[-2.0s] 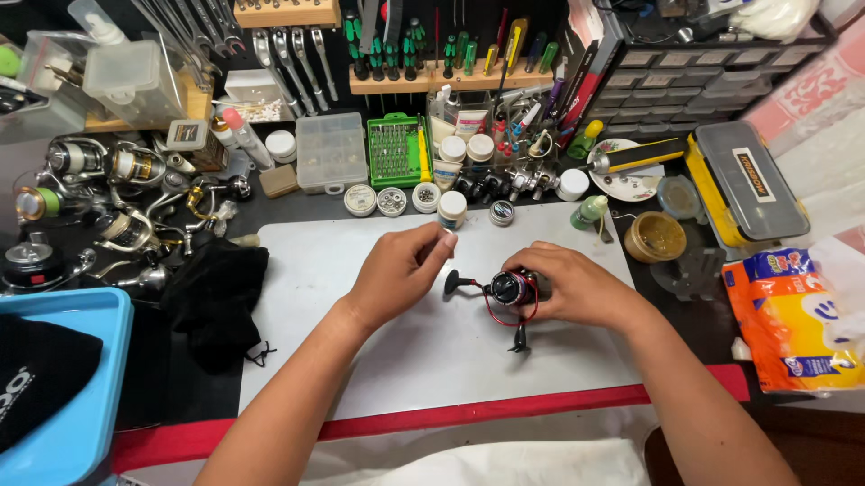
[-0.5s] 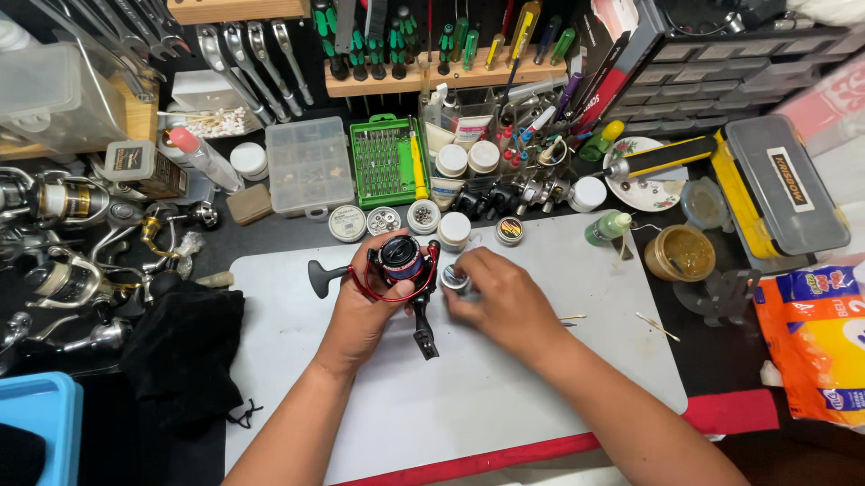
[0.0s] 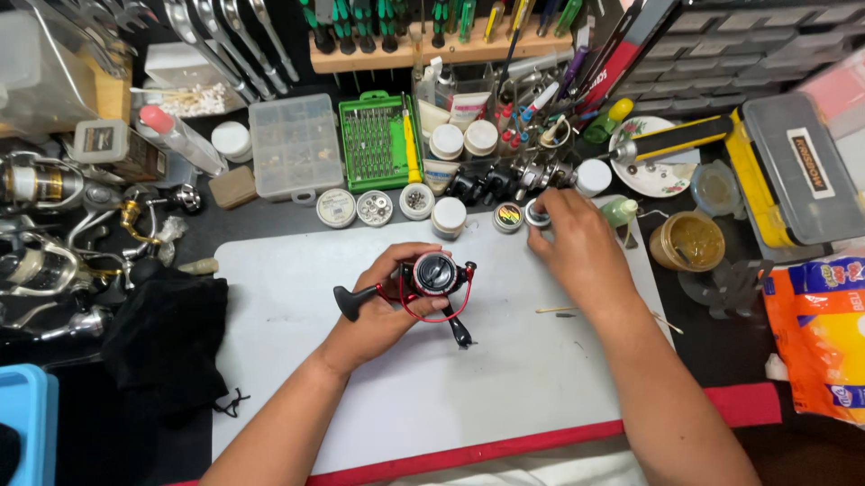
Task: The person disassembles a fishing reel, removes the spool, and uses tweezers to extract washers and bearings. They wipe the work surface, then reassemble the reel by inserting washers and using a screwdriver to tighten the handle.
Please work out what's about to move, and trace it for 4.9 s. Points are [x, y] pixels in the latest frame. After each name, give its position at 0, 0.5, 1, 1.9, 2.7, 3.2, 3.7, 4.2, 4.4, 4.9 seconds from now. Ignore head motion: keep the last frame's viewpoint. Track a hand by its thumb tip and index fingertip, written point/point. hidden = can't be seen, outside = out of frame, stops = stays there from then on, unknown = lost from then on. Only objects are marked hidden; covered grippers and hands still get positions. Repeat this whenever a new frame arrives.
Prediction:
black and red spinning reel: [426, 286] [434, 290] [424, 316] [431, 307] [417, 318] [398, 310] [389, 266] [476, 260] [461, 267] [454, 281]
reel spool with blue line: [434, 275] [441, 277] [430, 306] [439, 296] [430, 307] [429, 299] [392, 233] [474, 230] [458, 240] [446, 249]
black round drag knob: [434, 271] [442, 274] [431, 303] [441, 292] [436, 305] [445, 297] [392, 218] [473, 216] [457, 227] [444, 235]
left hand: [447, 304]/[434, 247] [453, 305]/[441, 255] [443, 335]/[430, 277] [453, 324]/[439, 269] [442, 337]/[434, 269] [429, 325]/[426, 274] [400, 273]/[371, 225] [375, 274]/[382, 232] [394, 282]/[388, 270] [399, 304]/[395, 296]
right hand: [534, 231]/[539, 212] [560, 289]/[557, 284] [565, 335]/[564, 326] [580, 307]/[583, 304] [479, 268]/[474, 267] [451, 313]/[460, 317] [458, 287]/[425, 286] [540, 249]/[525, 310] [522, 254]/[512, 315] [506, 287]/[500, 346]

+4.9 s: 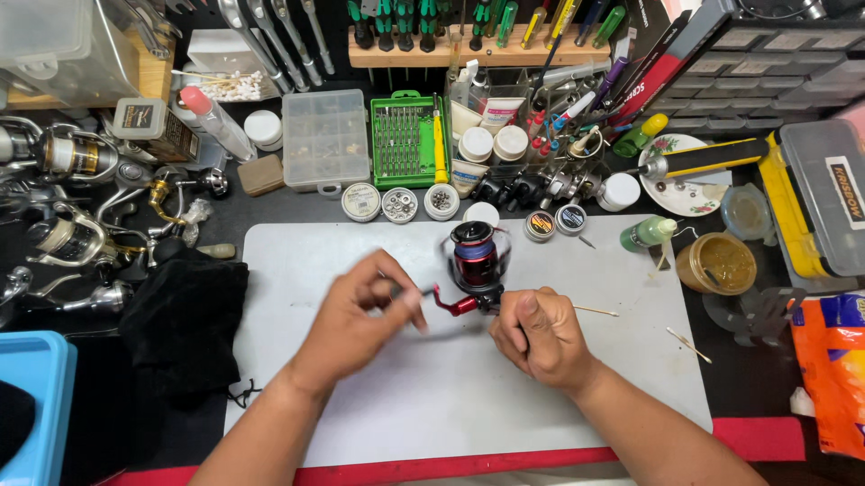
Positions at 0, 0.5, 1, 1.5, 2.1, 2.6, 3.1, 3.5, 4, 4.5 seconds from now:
black and red spinning reel: [478, 279] [490, 275] [486, 278] [493, 273] [491, 275] [488, 278] [476, 285] [477, 283] [436, 290] [411, 321]
reel spool with blue line: [473, 247] [487, 243] [482, 245] [492, 237] [488, 237] [484, 243] [471, 251] [471, 249] [440, 262] [453, 318]
black round drag knob: [472, 232] [486, 230] [482, 232] [492, 221] [488, 222] [482, 231] [469, 238] [469, 237] [440, 251] [473, 317]
left hand: [420, 299]/[417, 291] [411, 306]/[406, 304] [444, 362]/[446, 362] [413, 315]/[410, 311] [405, 291]/[403, 286] [440, 368]/[436, 372] [410, 309]/[409, 325] [407, 303]/[407, 322] [449, 293]/[455, 251] [429, 348]/[430, 296]
right hand: [533, 289]/[520, 350] [546, 286]/[529, 348] [545, 289]/[528, 349] [551, 291]/[533, 352] [544, 296]/[531, 353] [543, 289]/[528, 349] [532, 304]/[524, 358] [528, 304]/[522, 358] [509, 345]/[472, 383] [472, 317]/[472, 337]

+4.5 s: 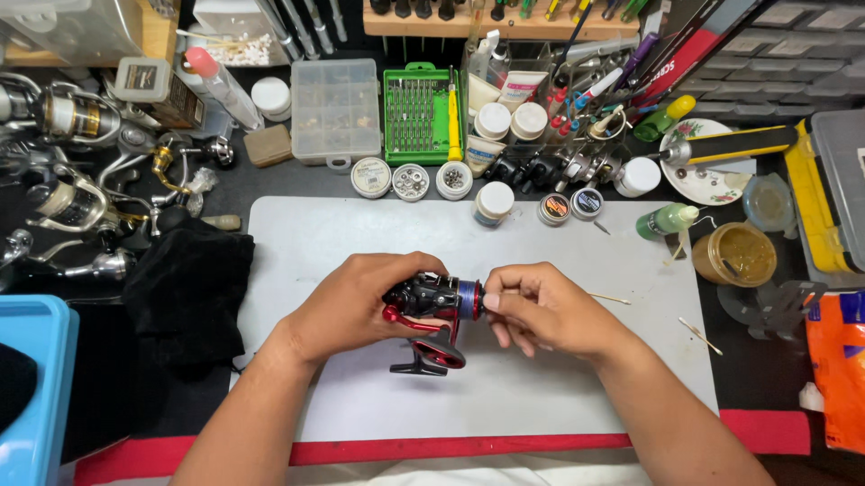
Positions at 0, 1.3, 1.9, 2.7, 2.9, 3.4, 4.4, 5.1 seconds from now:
left hand: [442, 330]/[445, 276] [450, 332]/[456, 276] [450, 331]/[457, 276] [454, 331]/[463, 279] [452, 333]/[460, 279] [457, 333]/[463, 278] stops
right hand: [486, 299]/[485, 321] [488, 322]/[491, 334] [493, 298]/[488, 324] [485, 318]/[488, 323] [482, 315]/[486, 320] [493, 317]/[498, 320] [505, 292]/[494, 326] [490, 313]/[496, 313]

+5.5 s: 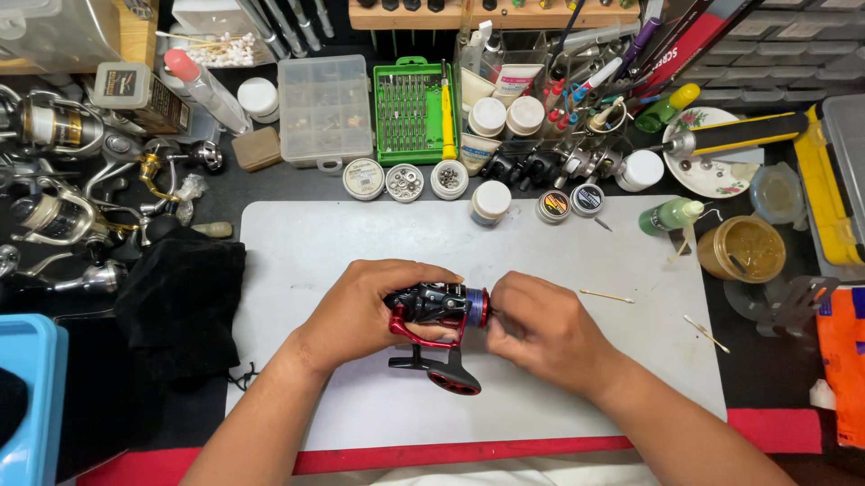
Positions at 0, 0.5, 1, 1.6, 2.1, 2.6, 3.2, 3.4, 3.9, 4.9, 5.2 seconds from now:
black and red spinning reel: [428, 306] [426, 305] [431, 308] [431, 306] [433, 311] [427, 306] [428, 307] [430, 305] [439, 296] [481, 335] [493, 354]
reel spool with blue line: [476, 306] [472, 304] [478, 307] [481, 305] [480, 312] [476, 305] [477, 305] [479, 305] [493, 283] [531, 272] [526, 272]
left hand: [454, 339]/[458, 280] [454, 337]/[457, 278] [455, 340]/[463, 282] [448, 345]/[455, 277] [447, 337]/[457, 284] [443, 332]/[451, 278] [446, 332]/[453, 281] [446, 328]/[456, 279] [461, 321]/[464, 266] [483, 363]/[482, 314] [501, 382]/[503, 331]
right hand: [483, 315]/[489, 314] [485, 310]/[487, 311] [498, 297]/[491, 327] [494, 316]/[500, 303] [494, 312]/[506, 321] [487, 315]/[487, 315] [485, 313]/[492, 316] [501, 290]/[487, 328] [487, 296]/[483, 267] [553, 240]/[525, 247] [540, 254]/[533, 248]

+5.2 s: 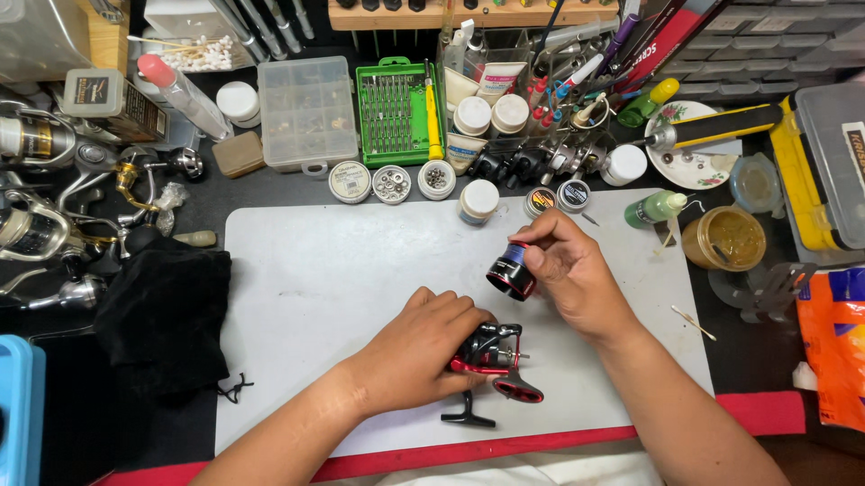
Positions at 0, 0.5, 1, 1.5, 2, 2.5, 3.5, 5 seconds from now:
reel spool with blue line: [514, 270] [505, 264] [466, 276] [421, 250] [411, 270] [423, 273] [447, 279] [449, 264]
black round drag knob: hidden [522, 251] [468, 274] [422, 246] [417, 260] [427, 261] [448, 263] [450, 255]
small white-lidded jar: [477, 203] [477, 203] [477, 203] [477, 203] [470, 202] [272, 207] [267, 193] [267, 193]
cotton swab: hidden hidden hidden hidden hidden hidden [602, 286] [682, 311]
left hand: [493, 381]/[493, 331] [459, 364]/[476, 308] [477, 281]/[481, 240] [429, 246]/[440, 233] [434, 261]/[433, 251] [445, 264]/[421, 275] [434, 256]/[455, 255] [463, 272]/[461, 242]
right hand: [526, 252]/[519, 246] [506, 273]/[532, 249] [471, 295]/[472, 259] [496, 218]/[501, 185] [456, 218]/[464, 197] [263, 231]/[237, 194] [621, 306]/[611, 278] [588, 364]/[588, 319]

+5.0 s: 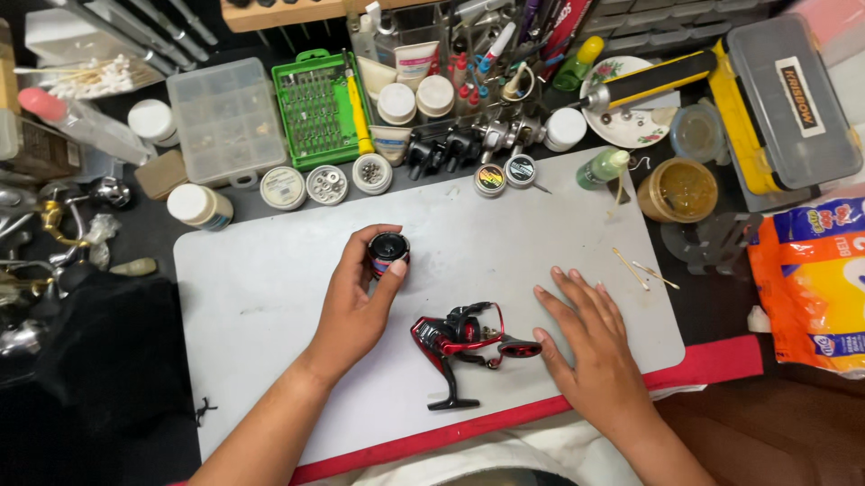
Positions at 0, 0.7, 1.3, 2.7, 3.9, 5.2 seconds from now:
black and red spinning reel: [454, 336] [446, 340] [360, 323] [301, 261] stops
reel spool with blue line: [388, 257] [382, 247] [277, 231] [437, 316] [428, 306] [419, 299]
black round drag knob: [388, 247] [381, 238] [270, 226] [454, 314] [486, 286] [476, 296]
left hand: [402, 263]/[399, 232] [393, 250]/[393, 219] [302, 241]/[280, 192] [452, 330]/[452, 288] [449, 334]/[435, 286] [439, 320]/[429, 278]
right hand: [540, 335]/[536, 291] [456, 380]/[446, 330] [365, 361]/[359, 309] [459, 322]/[465, 320] [486, 294]/[489, 286] outside

